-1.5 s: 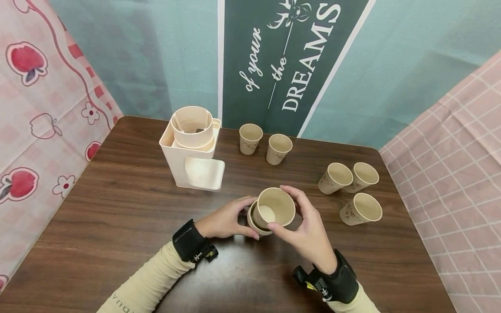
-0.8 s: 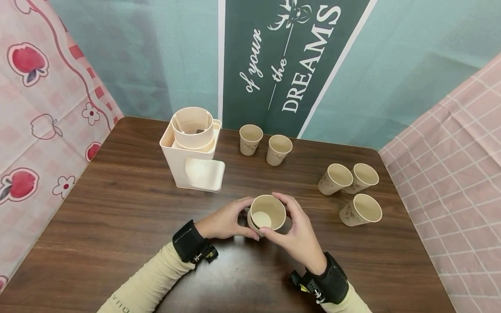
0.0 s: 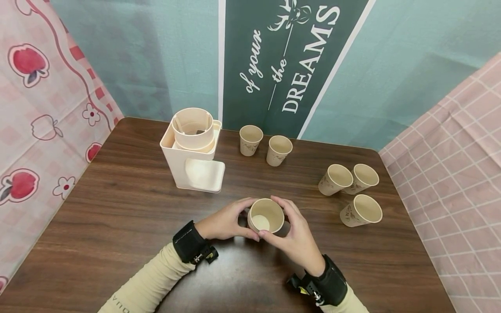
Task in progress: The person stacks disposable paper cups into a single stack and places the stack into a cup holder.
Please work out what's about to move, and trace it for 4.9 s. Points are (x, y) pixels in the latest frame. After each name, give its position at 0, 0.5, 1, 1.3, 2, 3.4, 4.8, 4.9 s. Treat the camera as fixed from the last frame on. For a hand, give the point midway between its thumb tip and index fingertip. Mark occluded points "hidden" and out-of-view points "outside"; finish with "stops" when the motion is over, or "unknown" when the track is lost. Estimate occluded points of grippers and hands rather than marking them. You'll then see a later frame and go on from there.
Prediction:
right hand: (270, 216) (270, 215) (279, 212) (305, 201) (377, 194) (374, 205) (368, 203) (367, 202)

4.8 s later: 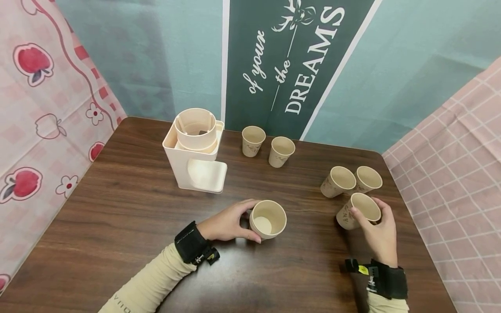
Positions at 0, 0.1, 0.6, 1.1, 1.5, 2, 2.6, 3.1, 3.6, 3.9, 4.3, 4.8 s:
brown paper cup: (359, 211) (358, 211) (351, 206) (339, 204) (321, 204) (298, 205) (278, 211) (273, 214) (270, 217) stops
right hand: (371, 206) (370, 205) (363, 201) (350, 201) (331, 201) (304, 203) (282, 208) (276, 214) (272, 216) stops

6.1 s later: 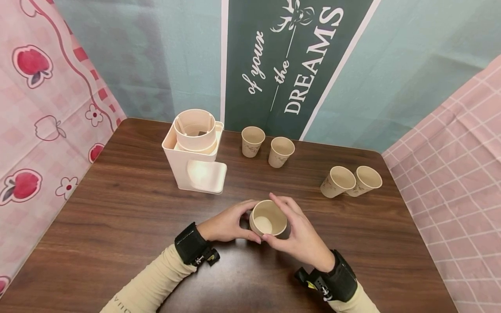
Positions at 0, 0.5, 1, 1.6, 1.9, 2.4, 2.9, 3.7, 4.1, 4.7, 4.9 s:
right hand: (271, 217) (272, 217) (288, 204) (355, 174) (386, 163) (406, 165) (395, 169) (382, 175) (381, 175) (384, 176) (387, 177)

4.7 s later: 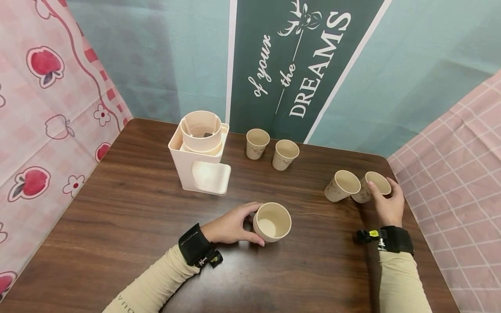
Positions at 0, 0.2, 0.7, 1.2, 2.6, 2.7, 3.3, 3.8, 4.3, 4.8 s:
brown paper cup: (373, 186) (376, 186) (382, 184) (386, 180) (368, 180) (367, 180) (345, 188) (326, 196) (301, 207) (288, 212)
right hand: (389, 181) (392, 182) (398, 180) (402, 175) (383, 172) (381, 174) (359, 183) (335, 193) (310, 205) (294, 211)

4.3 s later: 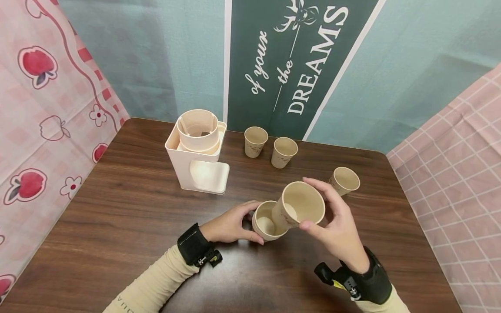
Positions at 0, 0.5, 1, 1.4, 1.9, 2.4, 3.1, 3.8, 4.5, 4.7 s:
brown paper cup: (298, 206) (285, 211) (280, 214) (278, 215) (276, 216) (274, 218) stops
right hand: (308, 203) (293, 210) (286, 213) (284, 214) (281, 215) (278, 218) stops

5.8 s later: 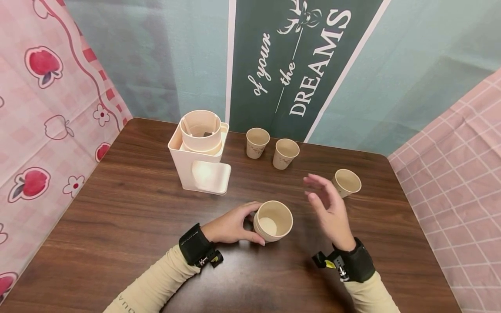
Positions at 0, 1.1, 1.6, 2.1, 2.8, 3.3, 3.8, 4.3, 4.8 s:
right hand: (316, 186) (374, 170) (370, 174) (361, 178) (355, 180) (355, 180) (358, 179) (360, 178) (359, 175)

